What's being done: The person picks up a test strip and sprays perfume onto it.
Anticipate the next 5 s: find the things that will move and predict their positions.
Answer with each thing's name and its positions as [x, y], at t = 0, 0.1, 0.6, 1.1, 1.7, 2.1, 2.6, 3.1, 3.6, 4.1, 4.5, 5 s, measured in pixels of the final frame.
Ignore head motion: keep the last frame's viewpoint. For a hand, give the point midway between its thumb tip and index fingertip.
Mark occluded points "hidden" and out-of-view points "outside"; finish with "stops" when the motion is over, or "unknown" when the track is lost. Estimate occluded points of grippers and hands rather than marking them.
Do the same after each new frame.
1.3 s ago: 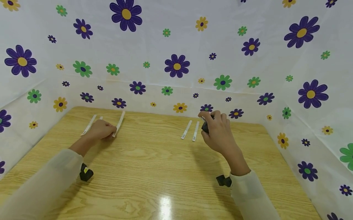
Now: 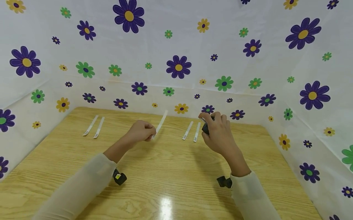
white paper test strip: [161, 123] [163, 125] [176, 129] [186, 132] [186, 135] [187, 135] [186, 135] [186, 136] [186, 136] [185, 135] [184, 132] [175, 126]
left hand: [156, 133] [158, 133] [172, 137] [180, 141] [182, 143] [182, 144] [181, 144] [182, 144] [182, 144] [181, 144] [179, 141] [171, 132]

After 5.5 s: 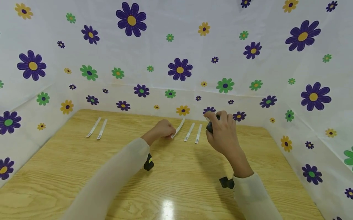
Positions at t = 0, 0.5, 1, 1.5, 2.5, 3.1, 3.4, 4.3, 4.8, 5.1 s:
left hand: [173, 133] [176, 135] [175, 135] [167, 131] [134, 127] [115, 130] [104, 130] [93, 131] stops

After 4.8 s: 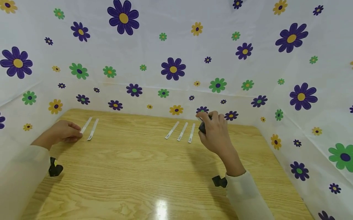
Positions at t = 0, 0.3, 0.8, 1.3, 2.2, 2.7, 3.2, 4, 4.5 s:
white paper test strip: [85, 126] [85, 127] [85, 122] [94, 118] [124, 119] [137, 122] [148, 124] [162, 126] [168, 129]
left hand: [86, 132] [85, 132] [84, 128] [93, 122] [121, 124] [132, 127] [143, 129] [155, 133] [161, 136]

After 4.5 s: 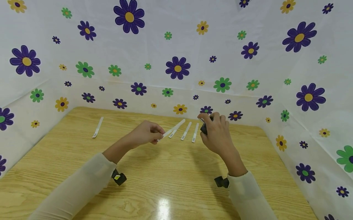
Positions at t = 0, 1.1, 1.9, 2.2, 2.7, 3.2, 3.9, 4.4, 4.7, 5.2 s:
white paper test strip: [173, 128] [181, 133] [182, 134] [182, 134] [182, 134] [181, 134] [173, 126] [171, 124] [169, 125] [169, 127]
left hand: [165, 135] [174, 137] [176, 139] [176, 139] [176, 139] [175, 139] [168, 131] stops

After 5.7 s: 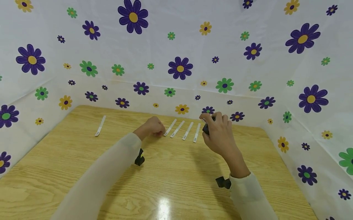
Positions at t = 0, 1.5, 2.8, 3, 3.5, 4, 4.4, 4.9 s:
white paper test strip: [100, 125] [100, 125] [102, 125] [102, 124] [108, 120] [121, 117] [132, 117] [144, 119]
left hand: [163, 132] [107, 122] [104, 130] [104, 129] [109, 125] [122, 122] [132, 122] [143, 124]

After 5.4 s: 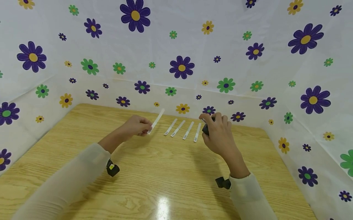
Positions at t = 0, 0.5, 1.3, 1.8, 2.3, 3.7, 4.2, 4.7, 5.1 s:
white paper test strip: [156, 122] [166, 126] [179, 134] [184, 136] [185, 137] [185, 138] [184, 139] [180, 136] [174, 133]
left hand: [153, 127] [162, 132] [174, 139] [178, 142] [180, 142] [180, 144] [179, 143] [175, 142] [170, 138]

